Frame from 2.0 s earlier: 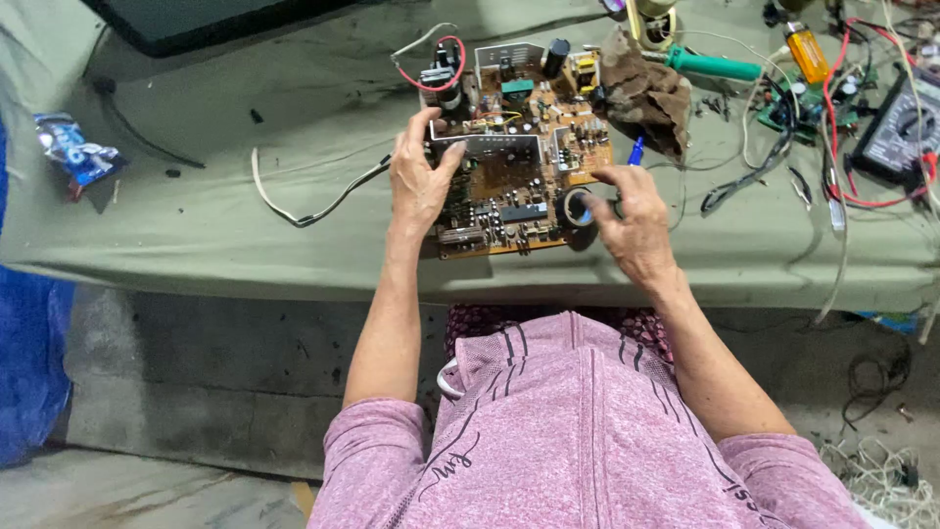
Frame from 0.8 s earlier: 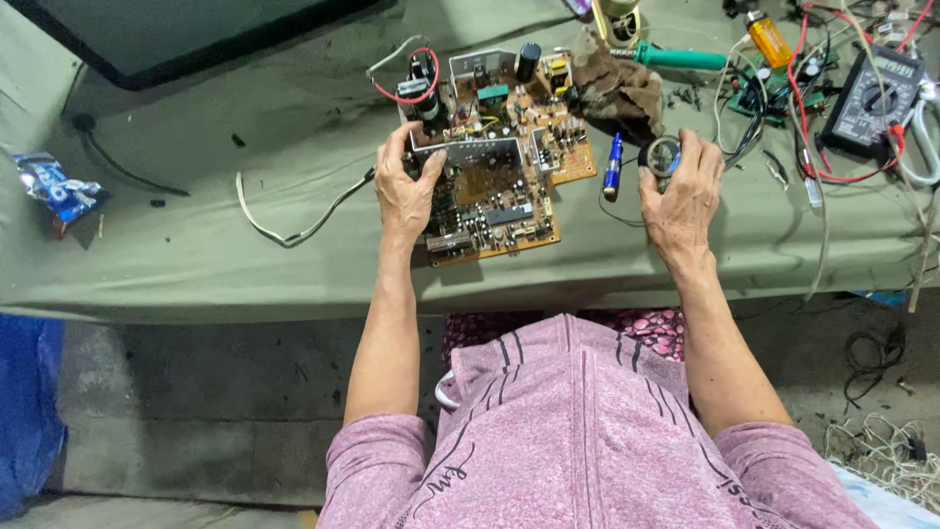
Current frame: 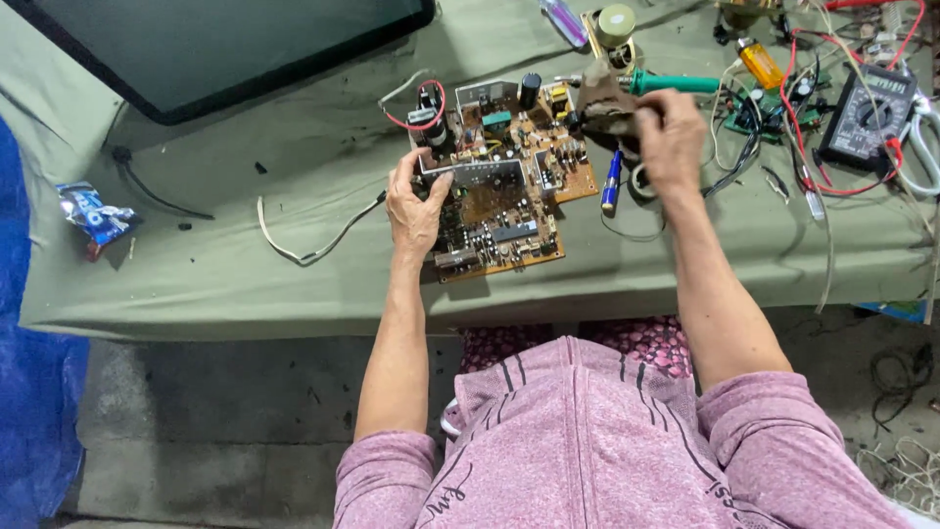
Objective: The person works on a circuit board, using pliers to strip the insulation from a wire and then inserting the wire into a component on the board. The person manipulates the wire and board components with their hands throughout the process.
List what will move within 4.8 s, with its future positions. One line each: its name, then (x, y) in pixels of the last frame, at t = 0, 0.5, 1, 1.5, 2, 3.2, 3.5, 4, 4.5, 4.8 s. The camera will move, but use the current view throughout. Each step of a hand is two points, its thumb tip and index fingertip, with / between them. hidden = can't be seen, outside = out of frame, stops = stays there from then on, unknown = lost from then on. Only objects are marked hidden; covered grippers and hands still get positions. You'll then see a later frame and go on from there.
brown rag: (608, 106) (600, 104) (663, 79) (663, 110) stops
white wire with taped joints: (301, 260) (301, 260) (301, 260) (301, 260) (301, 260) (287, 247) (327, 247) (312, 270) (402, 191) (418, 234)
left hand: (448, 175)/(431, 152) (446, 176)/(433, 159) (444, 175)/(430, 155) (444, 174)/(422, 152) (446, 176)/(425, 149) (376, 196)/(370, 192) (291, 197)/(280, 191) (272, 207)/(269, 204) (395, 210)/(397, 201) (476, 217)/(478, 207)
right hand: (645, 110)/(642, 105) (625, 119)/(625, 102) (675, 105)/(699, 72) (539, 178)/(545, 166) (537, 175)/(547, 180) (544, 183)/(558, 183) (543, 184)/(557, 184) (542, 184)/(556, 183) (528, 166)/(522, 154) (510, 199)/(495, 187)

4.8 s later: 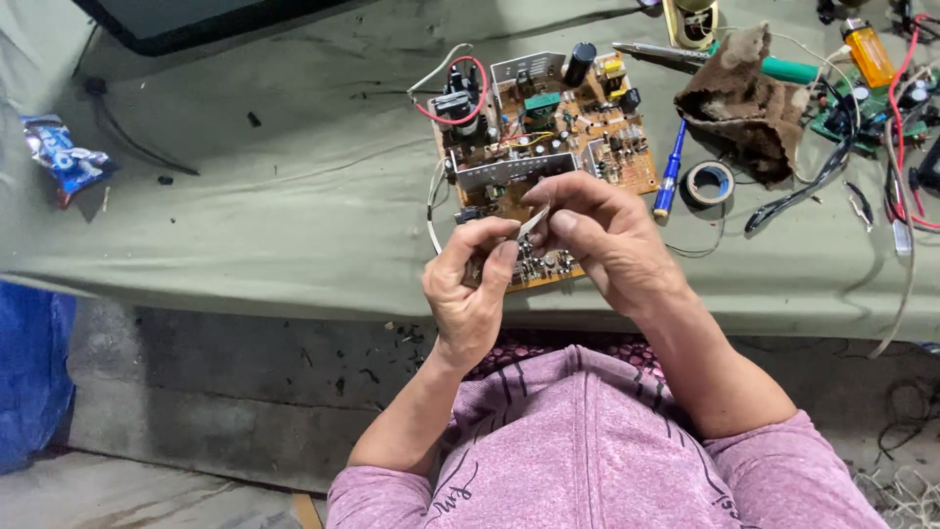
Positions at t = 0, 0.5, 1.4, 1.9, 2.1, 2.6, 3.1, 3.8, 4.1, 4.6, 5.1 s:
white wire with taped joints: (435, 242) (437, 234) (437, 242) (456, 240) (458, 242) (472, 243) (478, 237) (480, 235) (478, 239) (465, 254) (468, 237)
left hand: (512, 240)/(515, 227) (539, 234)/(541, 221) (555, 234)/(561, 225) (583, 239)/(583, 234) (589, 237)/(590, 235) (608, 238)/(611, 239) (605, 233)/(608, 229) (627, 235)/(617, 233) (608, 235)/(607, 236) (594, 242)/(603, 235) (589, 230)/(594, 225)
right hand: (556, 218)/(536, 196) (545, 216)/(541, 211) (582, 218)/(572, 205) (610, 215)/(607, 211) (597, 234)/(595, 213) (621, 223)/(611, 230) (624, 216)/(613, 216) (637, 216)/(627, 222) (636, 219)/(621, 219) (627, 200)/(621, 215) (622, 212)/(611, 207)

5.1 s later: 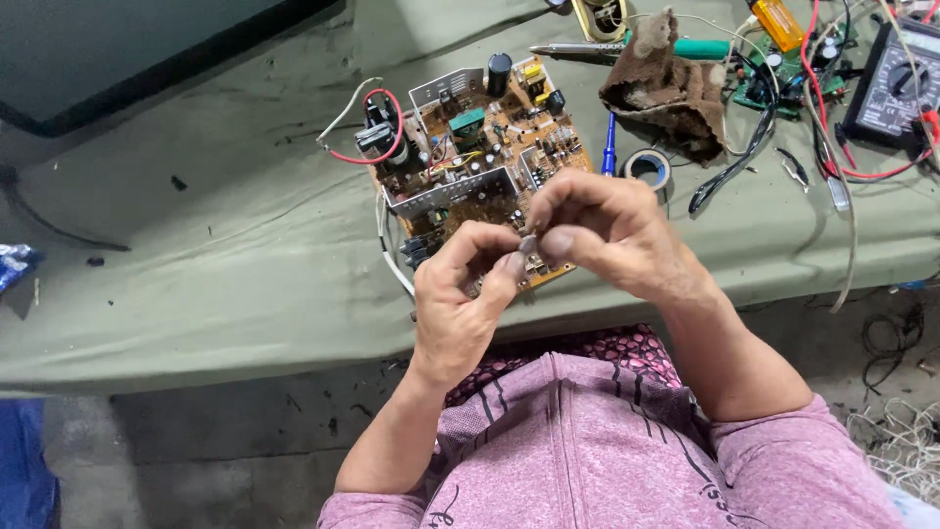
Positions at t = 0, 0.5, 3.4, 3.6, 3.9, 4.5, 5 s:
white wire with taped joints: (402, 279) (416, 253) (371, 255) (367, 258) stops
gray-handled scissors: hidden outside hidden (830, 148) (658, 188) (510, 265) (493, 263)
left hand: (517, 256)/(522, 248) (505, 264)/(507, 261) (435, 240)/(462, 238) (433, 248)/(452, 241) (451, 243)/(446, 236) (469, 245)/(470, 249) (462, 240)/(464, 247)
right hand: (543, 235)/(535, 229) (523, 247)/(518, 244) unknown

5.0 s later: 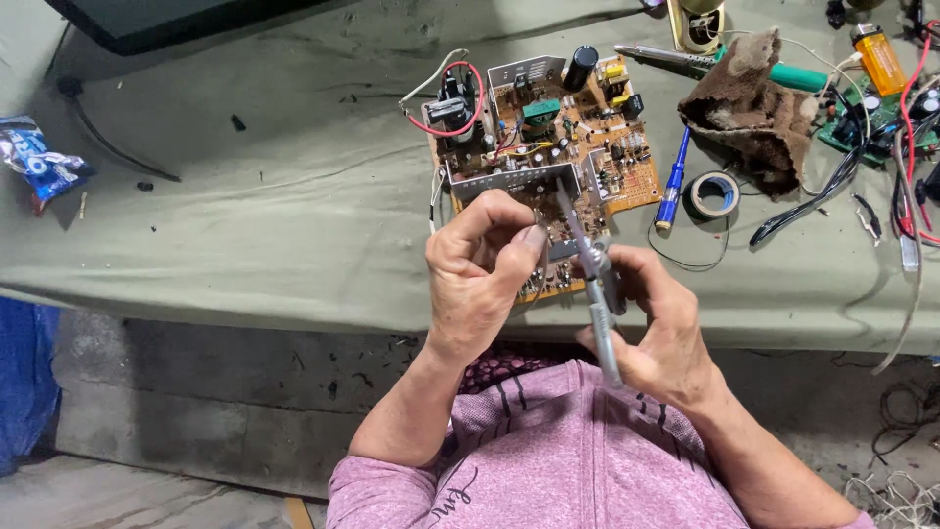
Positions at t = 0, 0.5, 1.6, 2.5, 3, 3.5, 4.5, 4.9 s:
white wire with taped joints: (433, 229) (432, 241) (435, 236) (450, 282) (465, 286) (450, 274) (506, 276) (489, 268)
gray-handled scissors: (590, 262) (618, 229) (571, 265) (630, 241) (603, 222) (639, 218) (629, 183) (639, 187)
left hand: (541, 231)/(541, 240) (541, 235)/(546, 247) (531, 224)/(531, 241) (579, 267)/(585, 267) (586, 316)/(593, 315) (551, 322)/(555, 321) (604, 289)/(609, 289) (588, 275)/(592, 280)
right hand: (566, 327)/(595, 258) (599, 281)/(620, 233) (565, 324)/(582, 273) (609, 317)/(600, 244) (623, 315)/(652, 236) (626, 312)/(675, 241) (565, 265)/(635, 202) (591, 261)/(643, 201)

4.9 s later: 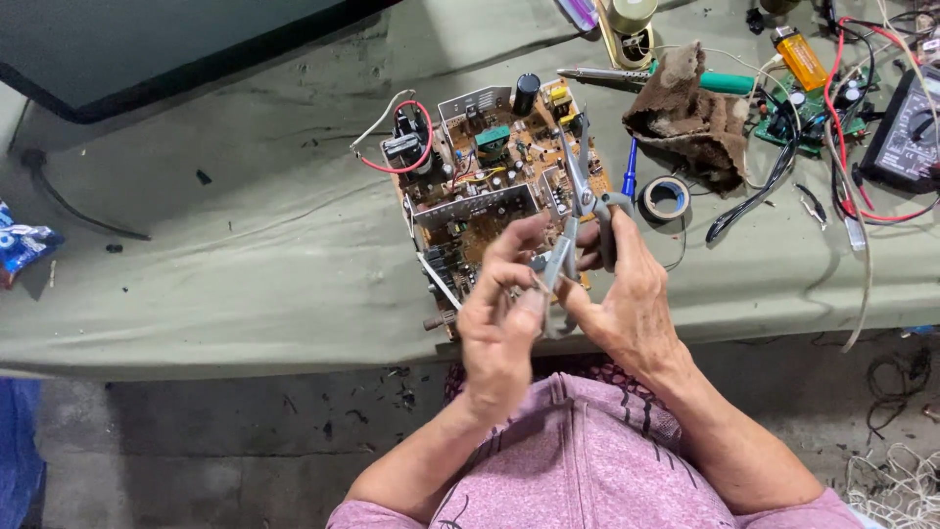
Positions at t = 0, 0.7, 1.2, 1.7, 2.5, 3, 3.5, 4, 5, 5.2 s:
white wire with taped joints: (446, 294) (397, 256) (410, 295) (414, 286) (404, 290) (407, 292) (406, 289) (407, 288) (397, 280) (398, 278)
gray-handled scissors: (583, 201) (566, 272) (557, 274) (557, 270) (548, 270) (546, 274) stops
left hand: (540, 291)/(546, 294) (509, 240)/(512, 237) (526, 251)/(530, 255) (532, 249)/(536, 254) (516, 255)/(521, 263) (512, 255)/(518, 270) (511, 253)/(514, 269) (514, 259)/(523, 266) (506, 257)/(512, 268) (509, 260)/(515, 272)
right hand: (553, 274)/(594, 213) (554, 340)/(575, 283) (539, 345)/(575, 288) (542, 336)/(575, 281) (539, 334)/(567, 283) (541, 346)/(568, 283) (540, 337)/(568, 283) (523, 357)/(556, 286) (518, 356)/(560, 292) (526, 347)/(562, 294)

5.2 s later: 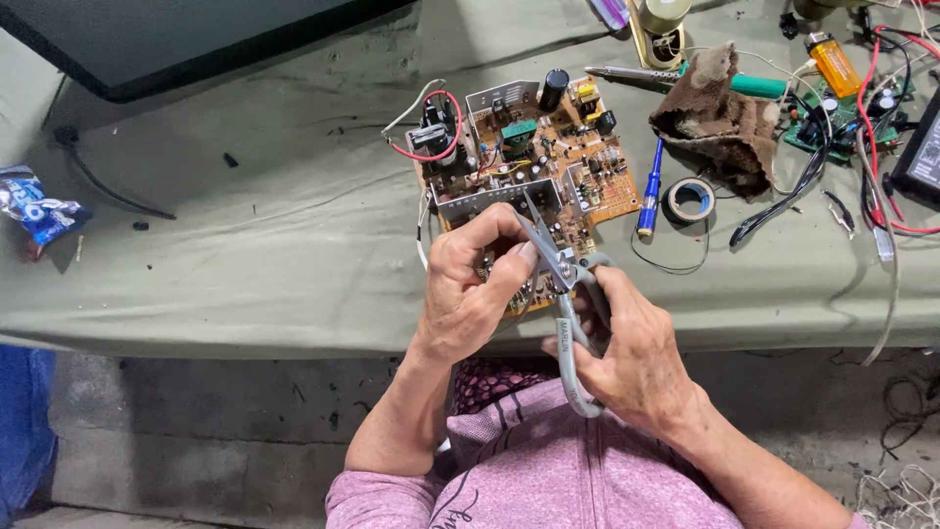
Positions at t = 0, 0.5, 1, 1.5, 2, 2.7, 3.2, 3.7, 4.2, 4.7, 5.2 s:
white wire with taped joints: (425, 262) (426, 261) (429, 264) (428, 264) (427, 227) (466, 224) (462, 243) (449, 269) (452, 286) (458, 290) (454, 295)
gray-handled scissors: (564, 270) (562, 269) (562, 267) (559, 265) (676, 225) outside hidden hidden hidden hidden hidden
left hand: (536, 248)/(541, 260) (534, 248)/(539, 259) (537, 245)/(542, 256) (533, 244)/(537, 252) (511, 229)/(512, 236) (515, 273)/(516, 250) (569, 231)/(589, 210) (569, 236)/(573, 223) (571, 246)/(575, 232) (582, 249)/(577, 241) (592, 254)/(582, 239)
right hand: (544, 340)/(583, 289) (543, 336)/(581, 289) (544, 331)/(579, 287) (538, 338)/(570, 291) (674, 269)/(684, 227) outside outside (602, 215)/(593, 206) (606, 226)/(598, 219) (614, 230)/(606, 223) (619, 225)/(612, 225)

